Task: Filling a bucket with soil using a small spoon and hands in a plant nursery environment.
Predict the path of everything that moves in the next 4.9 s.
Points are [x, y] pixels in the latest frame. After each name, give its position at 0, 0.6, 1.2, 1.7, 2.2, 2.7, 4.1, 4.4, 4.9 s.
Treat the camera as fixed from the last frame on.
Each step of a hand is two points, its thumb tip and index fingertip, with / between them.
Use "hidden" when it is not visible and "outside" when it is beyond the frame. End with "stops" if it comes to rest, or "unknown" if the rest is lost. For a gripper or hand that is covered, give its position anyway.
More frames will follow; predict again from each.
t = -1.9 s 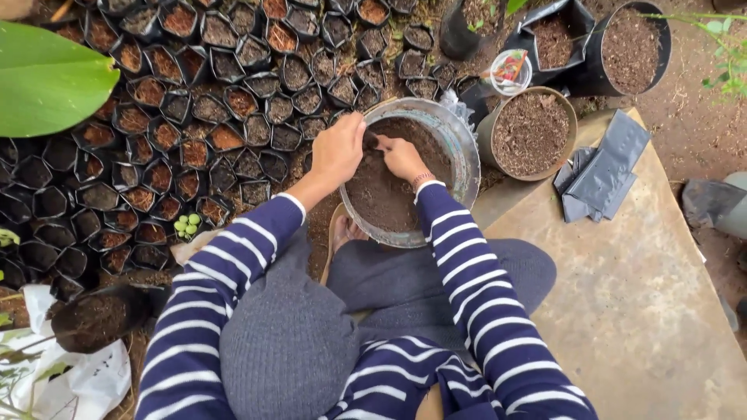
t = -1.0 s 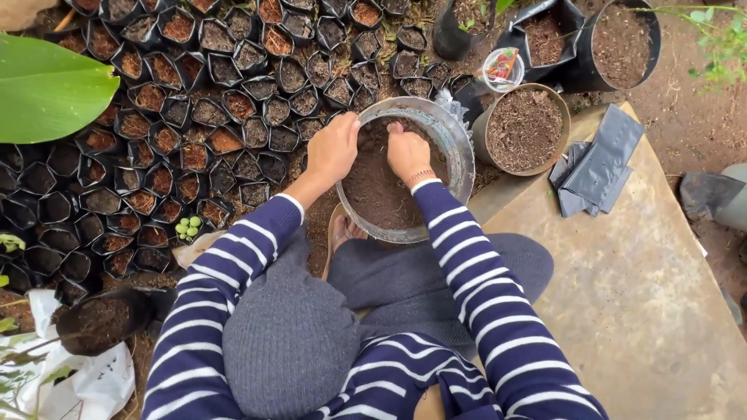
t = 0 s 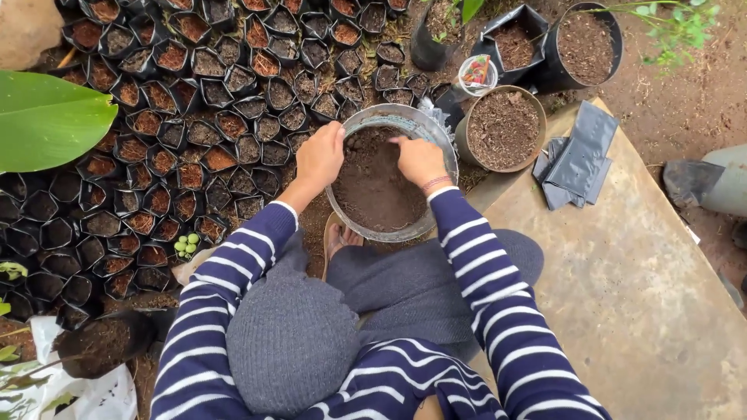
small pink-handled spoon: [391, 140] [360, 182] [394, 145] [393, 140] [392, 134] hidden hidden hidden [363, 153]
right hand: [406, 150]/[400, 145] [367, 192]/[370, 196] [395, 157]/[400, 151] [366, 196]/[370, 201] [395, 142]/[397, 138] [366, 183]/[369, 186] [394, 196]/[399, 200] [394, 154]/[400, 161] [362, 156]/[368, 168]

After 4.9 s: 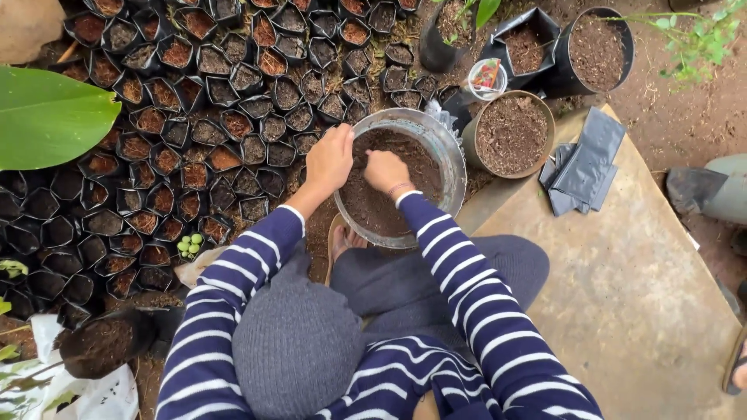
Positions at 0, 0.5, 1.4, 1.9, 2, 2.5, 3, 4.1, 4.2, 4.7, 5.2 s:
small pink-handled spoon: [369, 153] [365, 155] [360, 158] [384, 134] [377, 132] [371, 131] [373, 148] [357, 148] [363, 155] [418, 187] hidden
right hand: [368, 155]/[373, 167] [405, 170]/[409, 177] [365, 171]/[371, 176] [403, 154]/[394, 134] [395, 151]/[386, 131] [369, 133]/[376, 140] [381, 152]/[385, 155] [364, 155]/[362, 150] [366, 159]/[370, 161] [429, 184]/[430, 191] [401, 202]/[405, 207]

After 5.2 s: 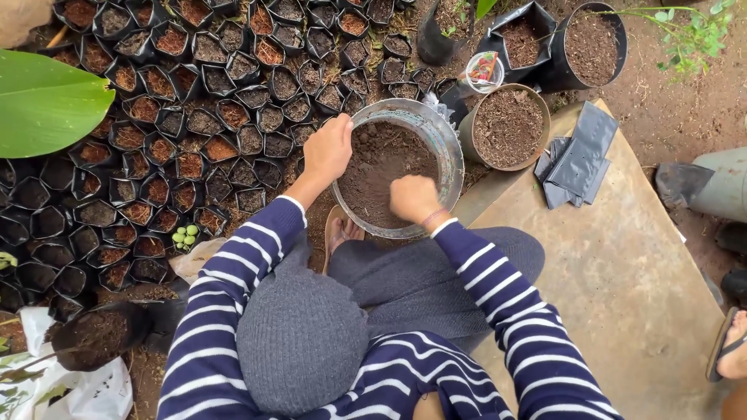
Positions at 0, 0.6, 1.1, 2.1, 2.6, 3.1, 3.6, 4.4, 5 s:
small pink-handled spoon: hidden hidden [406, 166] [410, 139] [381, 177] hidden hidden [384, 180] hidden
right hand: [401, 196]/[405, 201] [407, 178]/[411, 185] [421, 160]/[427, 160] [407, 155]/[411, 154] [390, 177]/[388, 184] [411, 173]/[418, 179] [416, 153]/[420, 159] [387, 179]/[383, 182] [394, 182]/[400, 185]

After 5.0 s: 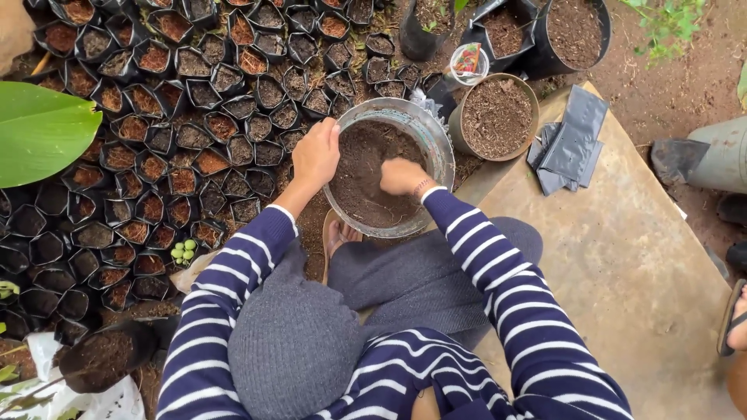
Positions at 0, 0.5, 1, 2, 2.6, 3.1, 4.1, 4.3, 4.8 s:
small pink-handled spoon: hidden hidden [377, 182] [403, 135] [397, 134] [392, 133] [402, 136] [396, 137] [398, 140]
right hand: [384, 183]/[391, 185] [406, 153]/[410, 160] [390, 178]/[389, 187] [408, 149]/[408, 149] [383, 200]/[384, 203] [398, 143]/[398, 140] [403, 138]/[407, 138] [393, 145]/[397, 148] [393, 185]/[399, 189]

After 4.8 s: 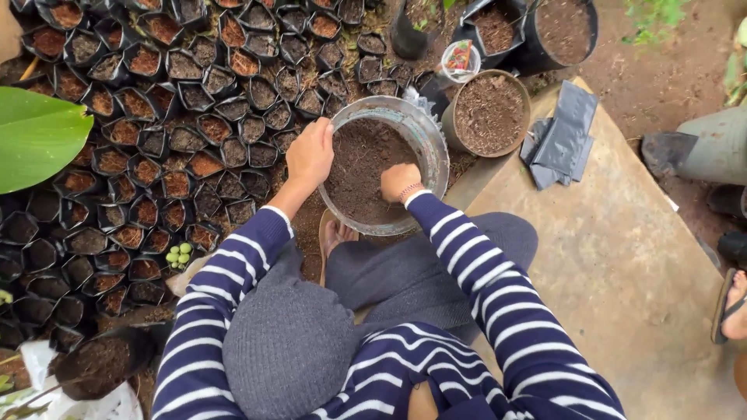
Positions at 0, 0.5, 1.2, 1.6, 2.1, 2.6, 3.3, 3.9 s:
small pink-handled spoon: [393, 140] [395, 144] [374, 185] [394, 138] [378, 182] [398, 145] [382, 137] [365, 128]
right hand: [390, 185]/[395, 189] [398, 159]/[398, 155] [380, 190]/[378, 193] [393, 142]/[400, 147] [382, 192]/[384, 193] [403, 151]/[404, 153] [378, 183]/[383, 187] [377, 138]/[367, 130]

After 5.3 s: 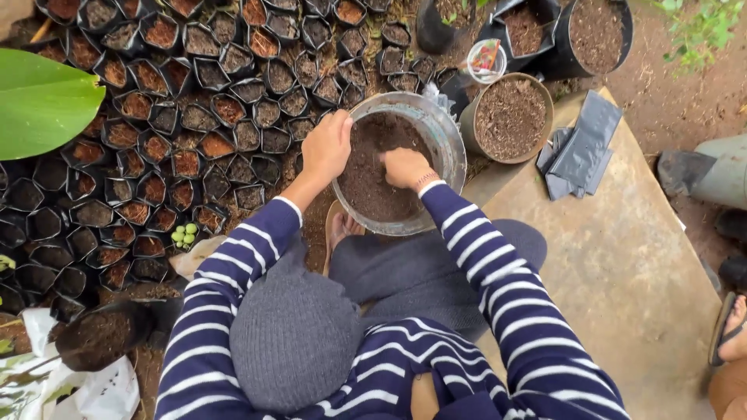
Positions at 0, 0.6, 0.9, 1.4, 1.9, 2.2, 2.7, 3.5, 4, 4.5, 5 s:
small pink-handled spoon: [382, 157] [367, 133] [380, 178] [365, 130] [394, 200] [368, 123] [376, 196] [376, 177] [372, 135] [370, 174] [376, 132]
right hand: [390, 173]/[387, 167] [383, 148]/[364, 133] [387, 184]/[377, 190] [379, 142]/[365, 135] [399, 195]/[398, 206] [385, 138]/[365, 124] [380, 200]/[383, 200] [384, 183]/[382, 182] [390, 145]/[376, 135] [373, 175]/[374, 174] [393, 143]/[381, 131]

